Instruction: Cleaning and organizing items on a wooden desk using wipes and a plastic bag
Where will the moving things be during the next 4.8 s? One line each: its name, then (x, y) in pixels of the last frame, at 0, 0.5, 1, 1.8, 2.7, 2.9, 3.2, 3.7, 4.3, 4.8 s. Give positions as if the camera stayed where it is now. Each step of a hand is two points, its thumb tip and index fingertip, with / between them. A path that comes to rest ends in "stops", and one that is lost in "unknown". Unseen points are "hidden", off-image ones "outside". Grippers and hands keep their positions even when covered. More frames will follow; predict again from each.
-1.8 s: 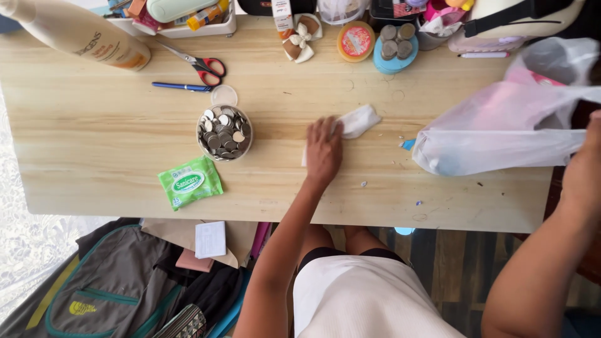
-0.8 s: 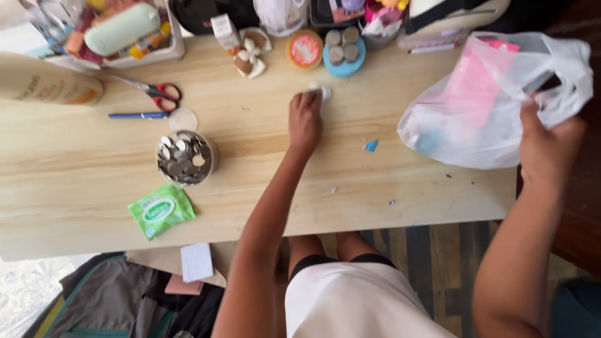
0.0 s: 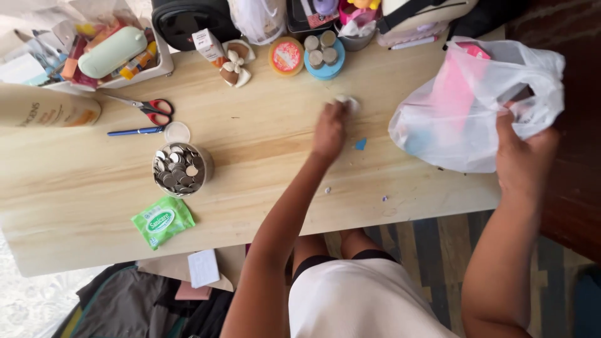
white wet wipe: (347, 103) (341, 109) (346, 115) (335, 108) (330, 101) (312, 67) (322, 136) (294, 119) (284, 97) (279, 72)
white plastic bag of trash: (471, 108) (468, 109) (508, 110) (515, 111) (507, 107) (493, 104) (482, 102) (471, 109) (469, 108) (436, 133)
blue container topped with coin stacks: (324, 56) (324, 56) (325, 54) (361, 61) stops
round orange jar: (286, 57) (286, 57) (286, 57) (286, 57) (286, 57) (286, 57) (286, 57) (286, 52) (244, 132) (244, 132)
left hand: (336, 113)/(341, 97) (340, 101)/(328, 85) (342, 68)/(295, 41) (332, 131)/(344, 104) (329, 121)/(342, 97) (312, 89)/(319, 61) (313, 146)/(324, 132) (302, 63)/(276, 51) (312, 123)/(300, 100) (298, 79)/(277, 59)
right hand: (503, 114)/(507, 102) (497, 117)/(498, 107) (537, 119)/(541, 114) (548, 121)/(551, 110) (538, 123)/(542, 115) (524, 119)/(528, 109) (513, 109)/(516, 104) (508, 118)/(509, 111) (516, 119)/(517, 113) (465, 141)/(468, 135)

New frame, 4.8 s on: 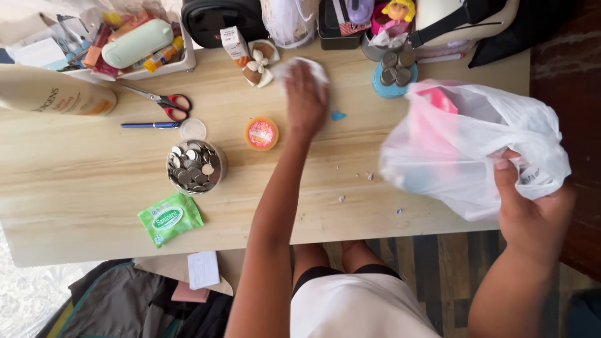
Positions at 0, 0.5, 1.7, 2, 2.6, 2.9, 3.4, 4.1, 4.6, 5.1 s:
white wet wipe: (302, 73) (328, 95) (314, 141) (322, 184) stops
white plastic bag of trash: (470, 150) (413, 140) (410, 85) (415, 78) (480, 130) (442, 134) (234, 66) (246, 85) (260, 72) (259, 78)
round orange jar: (262, 133) (262, 133) (262, 133) (262, 133) (326, 61) (320, 62) stops
white marker pen: (439, 58) (439, 58) (439, 58) (439, 58) (439, 58) (439, 58) (439, 58) (423, 58) (423, 96) hidden
left hand: (320, 82)/(301, 60) (341, 104)/(331, 76) (324, 178)/(334, 158) (298, 161)/(280, 140) (332, 81)/(322, 55) (379, 179)/(371, 91) (228, 102)/(213, 90) (230, 109)/(208, 94) (215, 102)/(202, 93) (210, 134)/(170, 117)
right hand: (502, 161)/(505, 155) (435, 159)/(433, 148) (417, 113)/(414, 102) (425, 103)/(420, 98) (503, 157)/(506, 145) (439, 159)/(438, 147) (374, 110)/(401, 81) (431, 77)/(431, 49) (422, 98)/(432, 91) (261, 101)/(245, 85)

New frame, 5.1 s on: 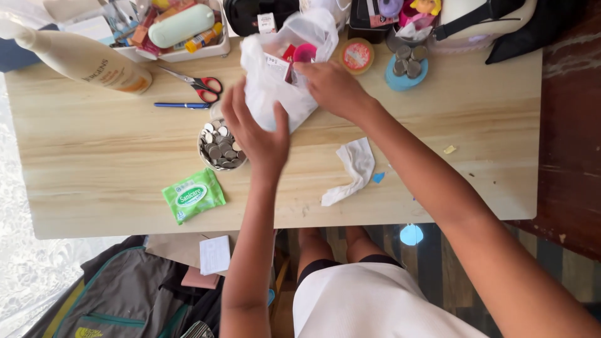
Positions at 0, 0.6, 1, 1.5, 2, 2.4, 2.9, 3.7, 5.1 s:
white wet wipe: (354, 169) (297, 181) (337, 180) (262, 200) (268, 210) (237, 210) (316, 201) (341, 209) (346, 215)
white plastic bag of trash: (286, 75) (269, 114) stops
left hand: (273, 103)/(243, 81) (285, 174)/(289, 164) (333, 192)/(333, 184) (264, 219)/(263, 212) (273, 223)/(266, 213) (264, 216)/(254, 205) (311, 210)/(304, 198) (335, 215)/(333, 201) (345, 219)/(344, 202)
right hand: (309, 83)/(296, 67) (431, 204)/(432, 197) (378, 238)/(374, 232) (340, 243)/(334, 244) (312, 208)/(292, 215) (313, 210)/(289, 217) (322, 207)/(298, 211) (358, 197)/(342, 184) (342, 176)/(318, 163)

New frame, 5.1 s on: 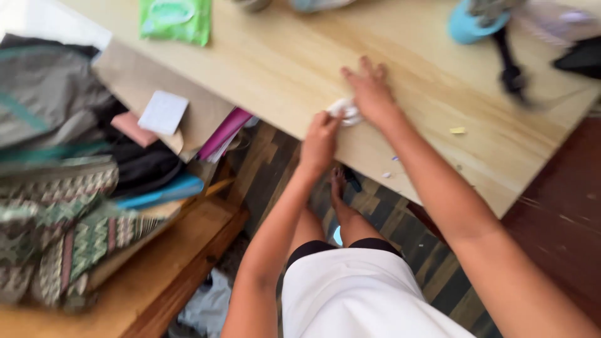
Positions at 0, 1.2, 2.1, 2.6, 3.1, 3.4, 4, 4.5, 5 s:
white wet wipe: (345, 112) outside (312, 42) (362, 62) (362, 77) stops
white plastic bag of trash: (319, 5) (319, 5) (319, 5) (319, 5) outside outside (253, 61) (293, 187) (362, 230)
green Sanicare wipes pack: (175, 17) outside outside outside stops
left hand: (332, 133)/(345, 113) (95, 9)/outside (308, 56)/(310, 63) (359, 83)/(360, 64) outside outside (181, 7)/outside (272, 98)/(282, 88) (336, 226)/(362, 227)
right hand: (357, 98)/(346, 66) outside (149, 10)/outside (323, 159)/(322, 156) outside outside (250, 68)/(263, 20) (299, 226)/(302, 203) (379, 260)/(377, 250)

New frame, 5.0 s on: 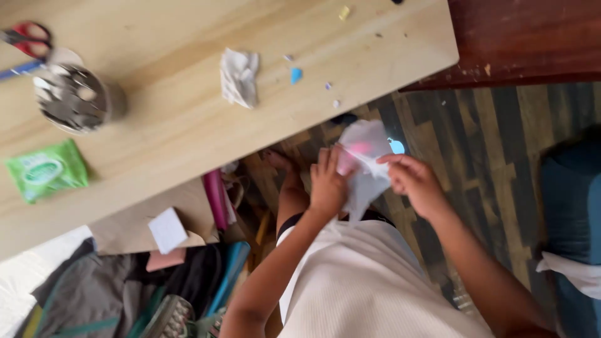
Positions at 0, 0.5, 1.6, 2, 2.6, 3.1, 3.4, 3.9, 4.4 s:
white plastic bag of trash: (362, 164) (365, 174) (344, 139) (334, 138) (327, 140) (322, 140) (340, 134) (340, 129) (348, 126)
left hand: (341, 184)/(356, 166) (333, 178)/(340, 175) (314, 154)/(317, 122) (314, 143)/(305, 126) (299, 133)/(266, 121) (296, 84)/(270, 59) (337, 119)/(324, 94) (310, 115)/(293, 91) (349, 123)/(336, 92)
right hand: (392, 171)/(384, 167) (405, 163)/(412, 158) (376, 144)/(370, 121) (363, 136)/(351, 107) (356, 144)/(346, 111) (359, 138)/(348, 105) (360, 134)/(352, 101) (369, 129)/(362, 93) (374, 126)/(364, 92)

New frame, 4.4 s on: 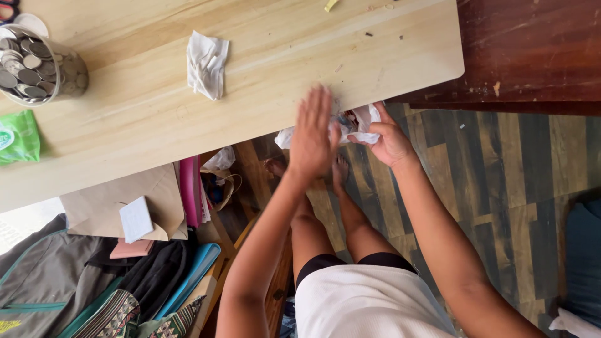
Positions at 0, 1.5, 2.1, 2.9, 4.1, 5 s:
white wet wipe: (207, 64) (207, 64) (207, 64) (207, 64) (207, 64) (214, 52)
white plastic bag of trash: (347, 127) (384, 118) (378, 116) (380, 129) (390, 116) (367, 127)
yellow paper scrap: (331, 5) hidden (390, 112) (409, 107) hidden (381, 131)
left hand: (337, 123)/(326, 87) (379, 88)/(396, 54) (365, 60)/(382, 28) outside (372, 137)/(385, 119) (238, 63)/(222, 41)
right hand: (369, 130)/(364, 91) (407, 120)/(399, 86) (414, 116)/(408, 81) (421, 133)/(417, 94) (426, 123)/(420, 93) (414, 129)/(404, 94)

